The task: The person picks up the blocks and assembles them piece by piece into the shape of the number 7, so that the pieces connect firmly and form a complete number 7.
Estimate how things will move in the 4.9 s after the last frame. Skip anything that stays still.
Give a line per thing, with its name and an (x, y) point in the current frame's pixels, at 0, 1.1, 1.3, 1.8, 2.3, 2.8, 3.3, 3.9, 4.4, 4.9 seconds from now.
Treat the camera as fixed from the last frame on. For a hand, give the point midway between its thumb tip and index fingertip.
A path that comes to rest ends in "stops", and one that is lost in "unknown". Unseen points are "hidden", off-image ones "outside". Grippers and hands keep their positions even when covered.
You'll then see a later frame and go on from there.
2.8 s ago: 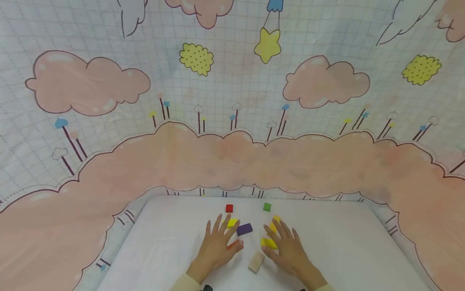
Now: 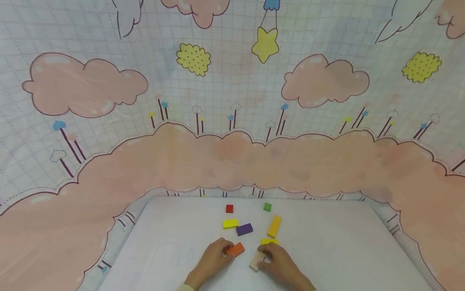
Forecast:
orange-red rectangular block: (235, 251) (242, 256) (244, 258) (248, 258) (251, 257) (251, 257) (252, 257) (252, 259) stops
plain wooden block: (257, 260) (259, 246) (259, 245) stops
yellow rectangular block: (270, 242) (272, 231) stops
long amber block: (274, 226) (275, 219) stops
left hand: (230, 252) (237, 259) (239, 260) (244, 262) (246, 260) (246, 258) (247, 257) (248, 258) (249, 258) (246, 251)
right hand: (252, 257) (256, 243) (255, 241) (255, 240) (254, 239) (253, 240) (253, 240) (252, 241) (252, 242) (257, 239)

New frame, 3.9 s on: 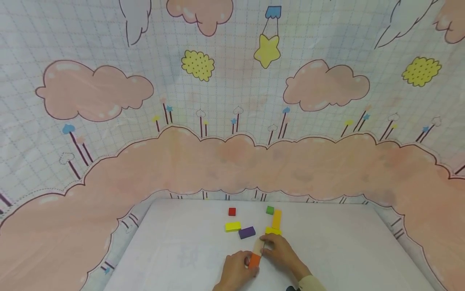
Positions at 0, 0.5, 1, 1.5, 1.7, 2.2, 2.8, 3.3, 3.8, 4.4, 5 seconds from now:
orange-red rectangular block: (254, 262) (254, 263) (254, 265) (254, 266) (254, 266) (254, 266) (254, 266) (254, 268) (257, 272) stops
right hand: (254, 244) (255, 245) (259, 242) (267, 243) (269, 242) (276, 234) stops

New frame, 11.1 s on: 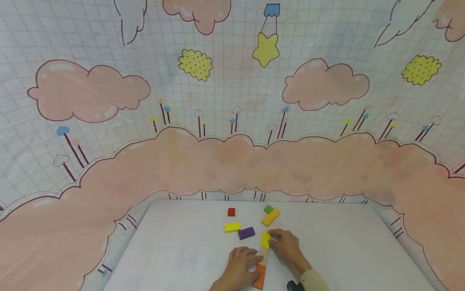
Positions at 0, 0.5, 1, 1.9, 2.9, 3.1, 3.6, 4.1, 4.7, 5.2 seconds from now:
left hand: (259, 266) (258, 265) (257, 252) (261, 249) stops
right hand: (265, 237) (264, 237) (265, 237) (265, 237) (270, 225) (273, 222) (272, 219) (269, 220) stops

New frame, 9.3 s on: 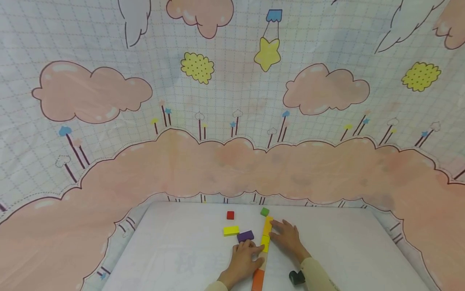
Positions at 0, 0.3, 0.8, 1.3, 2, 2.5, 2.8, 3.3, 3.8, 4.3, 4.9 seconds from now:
purple rectangular block: (245, 236) (245, 236) (245, 236) (245, 236) (245, 236) (245, 236) (245, 236) (245, 236) (243, 229) stops
left hand: (260, 253) (260, 253) (260, 253) (260, 253) (260, 253) (260, 253) (260, 253) (259, 247) (259, 238) stops

